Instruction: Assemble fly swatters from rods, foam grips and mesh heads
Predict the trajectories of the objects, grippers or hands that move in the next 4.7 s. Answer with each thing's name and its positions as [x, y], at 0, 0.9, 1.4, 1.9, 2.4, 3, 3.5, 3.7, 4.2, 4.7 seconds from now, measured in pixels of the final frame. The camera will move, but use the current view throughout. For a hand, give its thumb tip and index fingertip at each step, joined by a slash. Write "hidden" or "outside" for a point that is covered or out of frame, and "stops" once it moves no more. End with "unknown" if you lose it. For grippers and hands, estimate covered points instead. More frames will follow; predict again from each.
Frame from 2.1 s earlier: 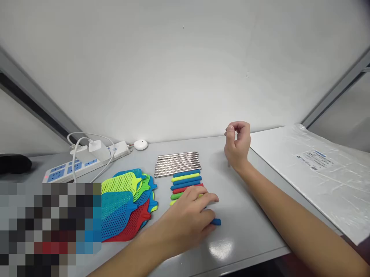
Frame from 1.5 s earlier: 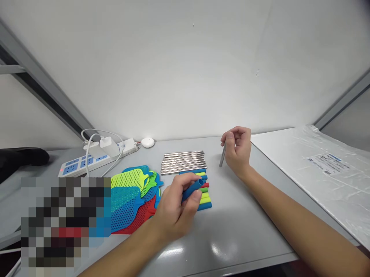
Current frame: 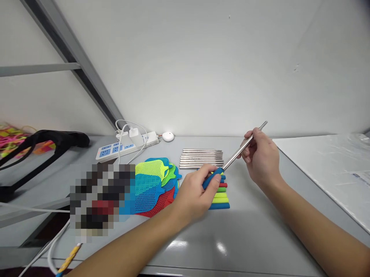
telescopic metal rod: [244, 146] [244, 151] [240, 156] [223, 151] [181, 158] [179, 168] [177, 174] [177, 173] [217, 178] [232, 190]
blue foam grip: [212, 178] [210, 178] [210, 181] [214, 179] [216, 172] [212, 177] [205, 185] [206, 184] [242, 195] [258, 209]
left hand: [220, 177]/[221, 174] [217, 180]/[221, 171] [220, 180]/[223, 176] [220, 184]/[220, 179] [183, 157]/[198, 160] [162, 156]/[188, 166] [167, 161]/[189, 174] [168, 160]/[191, 175] [215, 185]/[220, 181] [151, 222]/[154, 199]
right hand: [257, 128]/[246, 138] [229, 160]/[224, 163] [221, 169]/[219, 176] [217, 175]/[212, 171] [211, 173]/[205, 168] [206, 180]/[203, 179] [198, 187]/[199, 194] [198, 186]/[197, 192] [228, 199]/[225, 190] unknown

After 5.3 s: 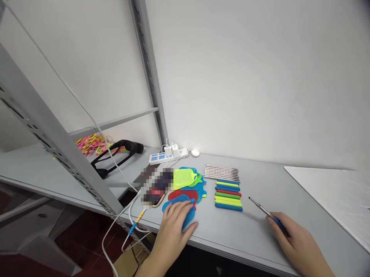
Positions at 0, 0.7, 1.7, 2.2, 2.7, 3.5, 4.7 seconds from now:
telescopic metal rod: [260, 208] hidden [239, 208] [234, 210] [235, 209] [236, 218] [238, 223]
blue foam grip: [280, 225] [297, 249] [258, 220] hidden hidden hidden hidden
blue mesh swatter head: [180, 211] [239, 224] [193, 188] [200, 188] [201, 187] [202, 191] [203, 196]
left hand: [194, 222]/[196, 206] [246, 243]/[255, 251] [203, 194]/[208, 189] [216, 200]/[216, 191] [220, 201]/[221, 192] [223, 209]/[225, 201] [222, 209]/[229, 208]
right hand: [270, 222]/[268, 219] [276, 241]/[270, 229] [247, 219]/[241, 208] [245, 220]/[237, 208] [247, 219]/[238, 206] [248, 228]/[241, 235] [247, 231]/[246, 242]

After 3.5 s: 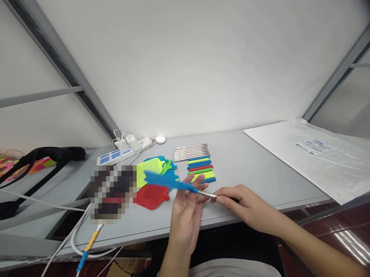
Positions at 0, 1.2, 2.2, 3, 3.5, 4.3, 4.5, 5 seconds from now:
telescopic metal rod: [207, 195] [210, 199] [187, 204] [202, 189] [209, 197] [203, 176] [198, 170] [169, 166]
blue foam grip: hidden hidden hidden [293, 174] [313, 186] [332, 170] [320, 170] [291, 169]
blue mesh swatter head: [168, 181] [170, 187] [91, 213] [81, 213] [94, 220] [26, 190] [43, 174] [56, 155]
left hand: [191, 192]/[193, 183] [192, 192]/[199, 187] [136, 206]/[148, 203] [156, 196]/[165, 190] [203, 194]/[212, 192] [145, 173]/[154, 175] [156, 167]/[165, 162] [178, 159]/[188, 163]
right hand: [219, 200]/[215, 209] [219, 203]/[220, 214] [225, 204]/[231, 205] [246, 183]/[247, 179] [233, 198]/[239, 196] [267, 174]/[274, 178] [257, 171]/[264, 175] [262, 168]/[266, 172]

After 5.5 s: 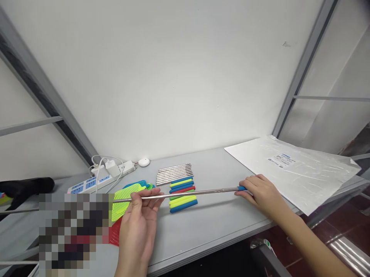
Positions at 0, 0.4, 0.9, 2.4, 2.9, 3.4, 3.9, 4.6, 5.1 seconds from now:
telescopic metal rod: [136, 200] [141, 203] [147, 206] [202, 204] [228, 174] stops
blue foam grip: [244, 189] [250, 194] [227, 209] [216, 215] [237, 183] [235, 192] [239, 198] [239, 193] [235, 190]
blue mesh swatter head: [9, 205] [0, 211] [8, 204] [173, 177] [215, 161] [222, 161] stops
left hand: [137, 191]/[150, 193] [152, 194]/[166, 196] [189, 200]/[206, 201] [180, 204]/[186, 194] [145, 224]/[146, 217] [162, 226]/[164, 218] [174, 224]/[179, 216] [176, 223]/[177, 212] [174, 224]/[176, 216]
right hand: [237, 192]/[242, 191] [239, 199]/[247, 197] [220, 213]/[231, 216] [213, 214]/[208, 212] [238, 184]/[232, 177] [233, 191]/[226, 185] [226, 175]/[230, 172] [231, 176]/[235, 172] [174, 167]/[175, 164]

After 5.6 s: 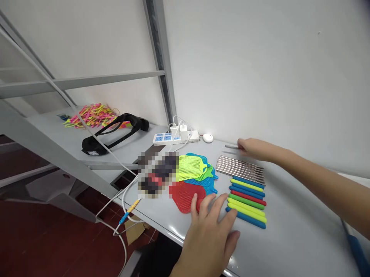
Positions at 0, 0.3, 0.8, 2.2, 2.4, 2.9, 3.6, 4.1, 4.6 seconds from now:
telescopic metal rod: [237, 147] [266, 153] [305, 265] outside outside outside [259, 268] [266, 265] [237, 244]
blue foam grip: [247, 219] [246, 226] [247, 236] [259, 259] outside [238, 271] [219, 268] [232, 275] [201, 245]
left hand: [236, 230]/[238, 214] [235, 230]/[234, 226] [232, 227]/[239, 230] [234, 248]/[252, 251] [256, 275]/outside [230, 253]/[242, 254] [186, 197]/[225, 225] [198, 201]/[243, 233] [219, 237]/[223, 232]
right hand: [242, 150]/[241, 150] [271, 159]/[269, 154] outside/[304, 264] outside outside outside [262, 273]/outside [266, 266]/[264, 269] [236, 250]/[238, 244]

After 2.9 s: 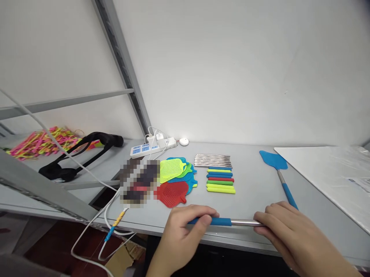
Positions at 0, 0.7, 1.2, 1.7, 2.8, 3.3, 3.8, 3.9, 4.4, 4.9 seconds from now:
telescopic metal rod: [254, 223] [229, 219] [231, 214] [209, 206] [160, 176] [164, 176] [196, 178] [208, 177] [239, 199] [245, 206]
blue foam grip: [211, 221] [195, 217] [200, 213] [182, 213] [154, 198] [159, 198] [198, 207] [205, 205] [220, 211] [225, 215]
blue mesh swatter head: [177, 158] [177, 158] [177, 158] [177, 158] [177, 162] [208, 167] [226, 194] [235, 204] [287, 188] [293, 189]
left hand: [206, 213]/[215, 213] [166, 183]/[199, 195] [175, 179]/[209, 192] [195, 202]/[200, 202] [156, 194]/[165, 199] [163, 193]/[171, 202] [210, 196]/[211, 193] [218, 198]/[217, 195] [233, 208]/[232, 218] [236, 214]/[238, 220]
right hand: [258, 227]/[255, 225] [230, 220]/[234, 227] [231, 214]/[231, 218] [210, 211]/[212, 208] [188, 163]/[190, 165] [237, 170]/[231, 167] [247, 221]/[257, 202] [251, 211]/[254, 193] [291, 183]/[288, 187] [295, 187]/[290, 189]

